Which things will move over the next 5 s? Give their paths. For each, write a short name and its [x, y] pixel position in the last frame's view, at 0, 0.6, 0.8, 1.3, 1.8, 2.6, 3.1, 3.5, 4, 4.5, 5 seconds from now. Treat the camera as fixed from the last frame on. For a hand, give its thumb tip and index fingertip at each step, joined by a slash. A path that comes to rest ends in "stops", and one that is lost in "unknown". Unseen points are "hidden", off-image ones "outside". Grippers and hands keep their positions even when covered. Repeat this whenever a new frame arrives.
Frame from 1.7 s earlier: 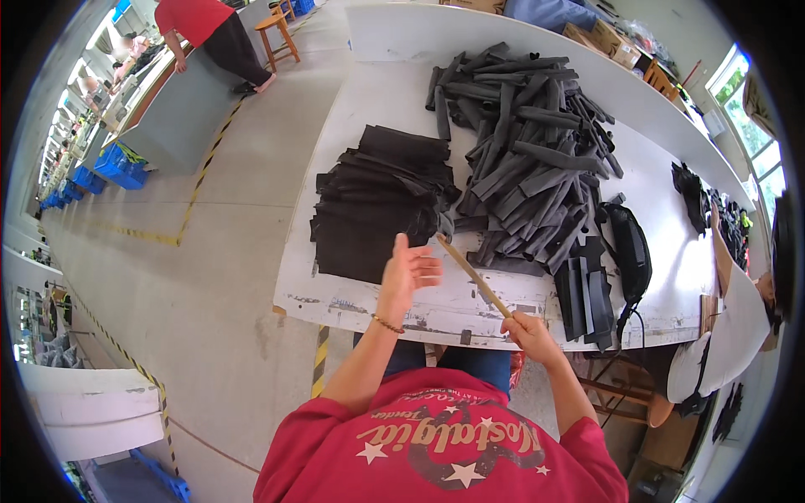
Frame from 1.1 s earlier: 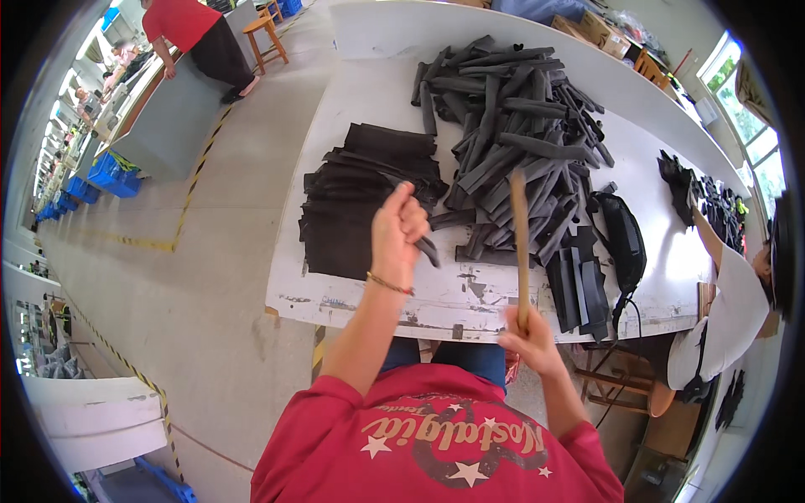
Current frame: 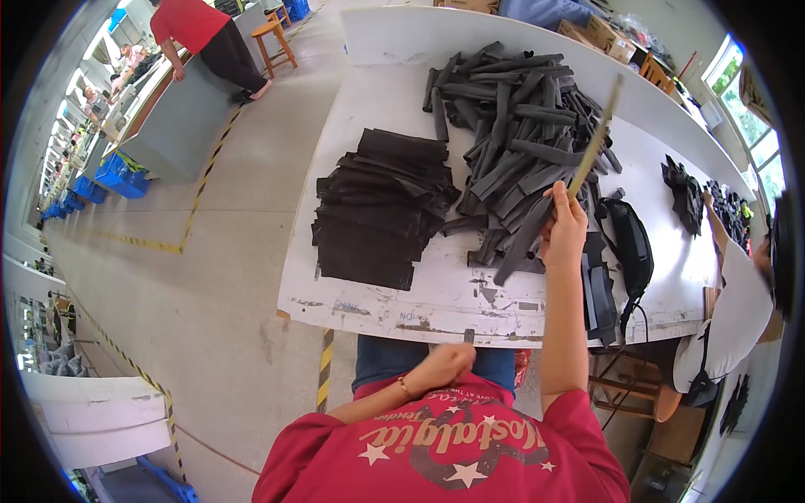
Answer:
long bamboo stick: [595, 143] [513, 181] [496, 189] [539, 148] [528, 159] [467, 273] [411, 269] [422, 302] [458, 312] [443, 211] [572, 145]
dark gray fabric sleeve: [525, 238] [476, 276] [471, 276] [483, 258] hidden hidden hidden hidden hidden hidden hidden
dark gray fabric sleeve: hidden hidden hidden hidden hidden [370, 245] [407, 267] [401, 273] [396, 266] [431, 271] [497, 256]
left hand: [471, 340]/[466, 358] [460, 245]/[464, 243] [454, 240]/[462, 242] [476, 294]/[481, 306] [405, 242]/[404, 238] [407, 241]/[408, 238] [391, 240]/[389, 229] [386, 238]/[396, 240] [365, 222]/[375, 222] [417, 238]/[420, 230] [476, 301]/[472, 317]
right hand: [560, 184]/[545, 198] [484, 252]/[484, 254] [477, 259]/[477, 262] [511, 206]/[505, 216] [540, 218]/[533, 214] [511, 300]/[509, 293] [450, 301]/[446, 289] [442, 330]/[443, 328] [499, 358]/[502, 360] [458, 274]/[458, 272] [523, 207]/[519, 205]

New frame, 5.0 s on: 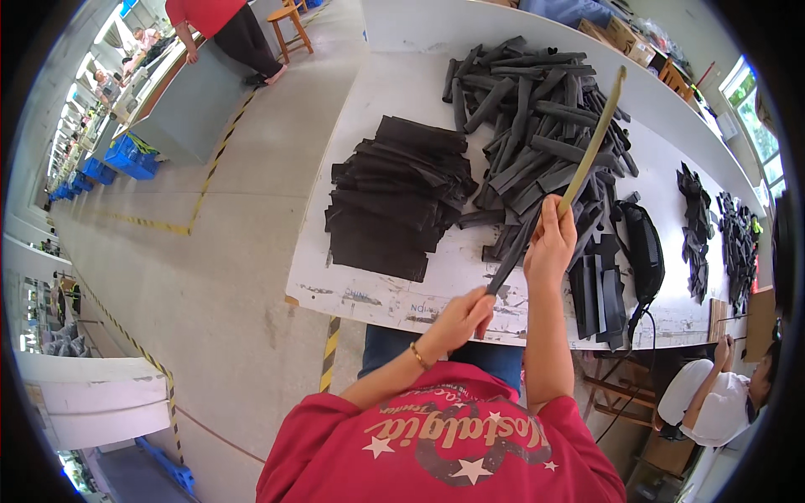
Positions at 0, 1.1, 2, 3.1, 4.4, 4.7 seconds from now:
long bamboo stick: [594, 146] [517, 148] [538, 157] [437, 256] [481, 266] [471, 212]
dark gray fabric sleeve: [513, 253] [491, 260] hidden hidden hidden hidden
dark gray fabric sleeve: hidden hidden hidden [439, 258] [429, 259] [447, 276]
left hand: [489, 297]/[484, 314] [490, 232]/[489, 225] [421, 236]/[421, 232] [461, 275]/[457, 265] [385, 222]/[396, 223] [423, 239]/[426, 228]
right hand: [542, 205]/[537, 203] [516, 223]/[510, 233] [556, 213]/[552, 207] [478, 294]/[473, 284] [487, 320]/[489, 316] [474, 277]/[474, 272]

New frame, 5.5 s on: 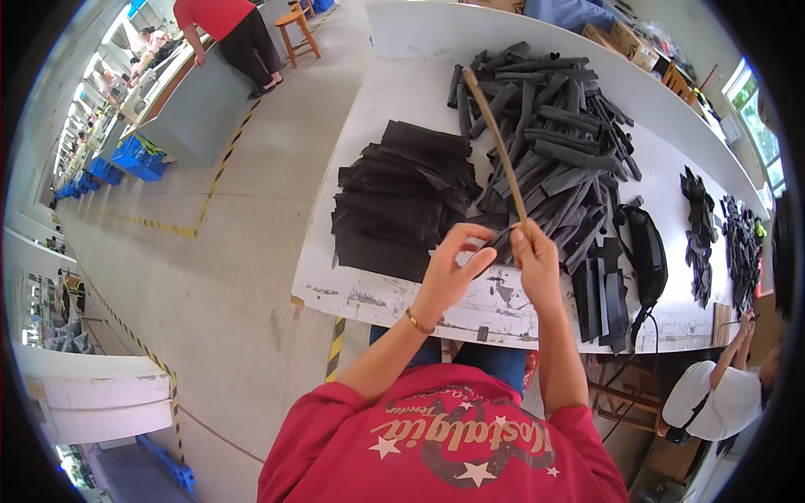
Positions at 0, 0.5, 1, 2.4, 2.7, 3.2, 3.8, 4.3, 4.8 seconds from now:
long bamboo stick: [503, 151] [523, 137] [488, 229] [410, 270] [434, 296] [466, 327] [471, 341] [500, 244] [546, 178]
dark gray fabric sleeve: hidden hidden hidden [409, 274] [419, 277] [423, 281] [417, 283] [462, 290] [496, 271]
left hand: [478, 244]/[479, 240] [445, 238]/[451, 242] [410, 256]/[413, 249] [392, 246]/[400, 243] [394, 241]/[406, 241] [399, 238]/[413, 240] [393, 231]/[404, 236] [431, 242]/[440, 246] [494, 295]/[492, 311]
right hand: [517, 229]/[513, 239] [527, 215]/[530, 223] [532, 267]/[530, 262] [450, 305]/[446, 295] [451, 323]/[451, 314] [507, 367]/[503, 360] [517, 372]/[510, 372] [466, 300]/[470, 295] [508, 237]/[509, 246]

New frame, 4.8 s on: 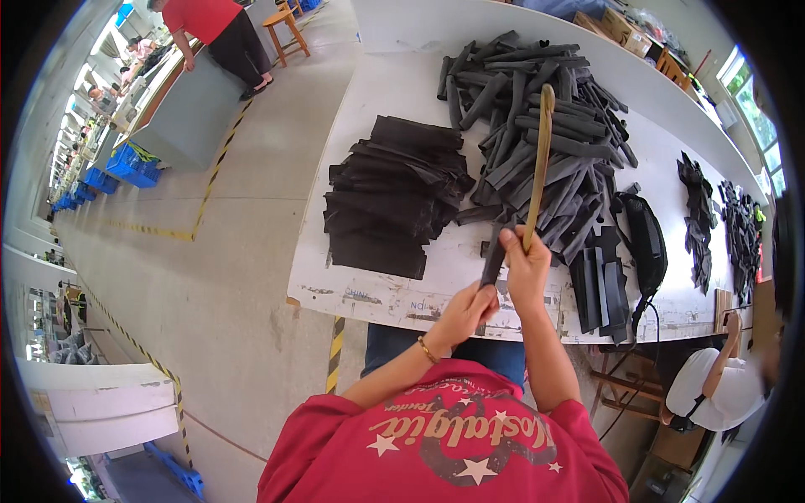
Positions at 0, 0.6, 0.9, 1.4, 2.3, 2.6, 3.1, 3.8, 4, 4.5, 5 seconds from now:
long bamboo stick: [542, 170] [502, 187] [498, 199] [630, 65] [475, 279] [437, 262] [412, 266] [442, 296] [440, 288] [443, 289] [447, 283]
dark gray fabric sleeve: [493, 265] [472, 277] [468, 279] [560, 119] [543, 148] stops
dark gray fabric sleeve: hidden hidden hidden hidden hidden [430, 259] [411, 265] [355, 220] [367, 223] stops
left hand: [491, 290]/[491, 306] [473, 236]/[479, 235] [445, 223]/[457, 226] [462, 300]/[461, 308] [406, 255]/[406, 251] [444, 270]/[439, 259] [401, 249]/[415, 249] [336, 202]/[351, 197] [349, 206]/[363, 202] stops
right hand: [504, 231]/[505, 240] [487, 252]/[492, 264] [481, 260]/[481, 272] [592, 102]/[595, 107] [521, 300]/[519, 292] [468, 291]/[464, 284] [441, 312]/[442, 307] [480, 337]/[477, 333] [477, 328]/[473, 324] stops

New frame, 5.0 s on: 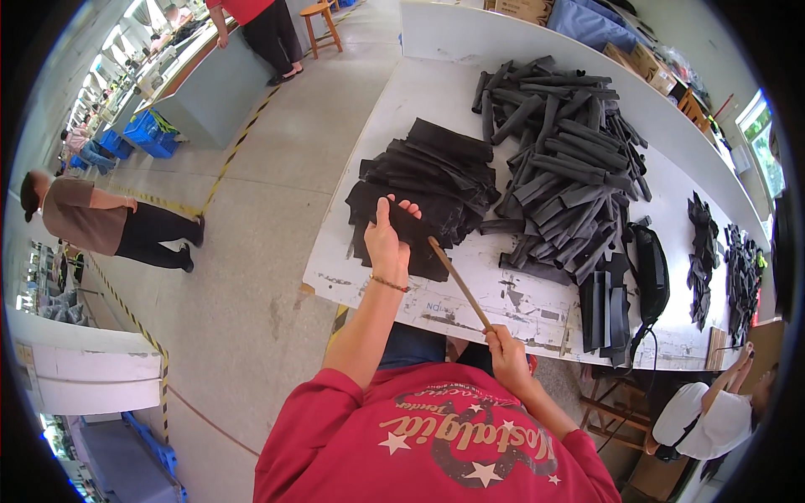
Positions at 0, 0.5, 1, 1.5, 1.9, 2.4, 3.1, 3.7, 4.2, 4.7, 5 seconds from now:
long bamboo stick: [463, 288] [466, 291] [464, 286] [445, 267] [447, 316] [489, 317] [515, 261] [542, 177] [507, 186] [490, 198] [530, 165]
dark gray fabric sleeve: [395, 219] [392, 220] [401, 220] [439, 254] [417, 259] [450, 262] [465, 277] [503, 265] [492, 264] [479, 286] [500, 259]
left hand: [380, 199]/[392, 198] [374, 201]/[386, 198] [387, 201]/[399, 201] [437, 239]/[447, 242] [413, 215]/[422, 226] [435, 230]/[445, 238] [436, 226]/[442, 229] [498, 298]/[498, 312] [487, 251]/[493, 248] [462, 227]/[472, 232] [492, 296]/[491, 315]
right hand: [491, 336]/[489, 333] [496, 339]/[492, 335] [494, 333]/[490, 331] [461, 314]/[463, 314] [476, 361]/[477, 357] [520, 365]/[519, 368] [504, 317]/[512, 312] [517, 247]/[519, 248] [514, 255]/[513, 265] [496, 267]/[491, 270] [520, 232]/[514, 233]

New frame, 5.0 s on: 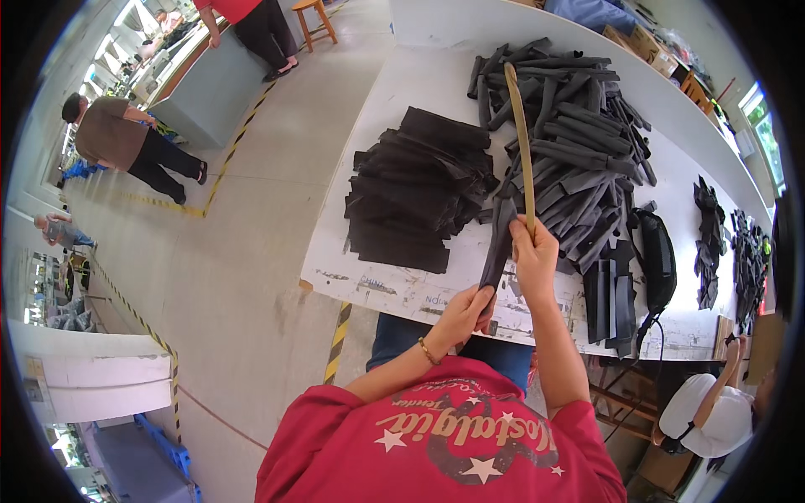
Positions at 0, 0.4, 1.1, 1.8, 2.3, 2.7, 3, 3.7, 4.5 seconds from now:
long bamboo stick: [525, 151] [600, 99] [509, 282] [498, 283] [433, 268] [437, 290] [462, 335] [448, 207] [535, 155]
dark gray fabric sleeve: [498, 249] [553, 113] stops
dark gray fabric sleeve: hidden hidden [403, 263] [409, 263] [429, 268] [421, 266] [403, 266] [461, 281] [500, 265]
left hand: [490, 288]/[490, 308] [445, 260]/[445, 251] [441, 254]/[442, 251] [440, 256]/[441, 254] [425, 247]/[423, 243] [409, 236]/[421, 242] [372, 214]/[385, 222] [462, 251]/[456, 234] [500, 245]/[502, 245]
right hand: [517, 221]/[511, 223] [600, 163]/[592, 159] [552, 306]/[550, 300] [545, 308]/[543, 303] [476, 304]/[469, 293] [463, 327]/[465, 325] [495, 369]/[497, 371] [479, 258]/[479, 258] [523, 226]/[517, 237]

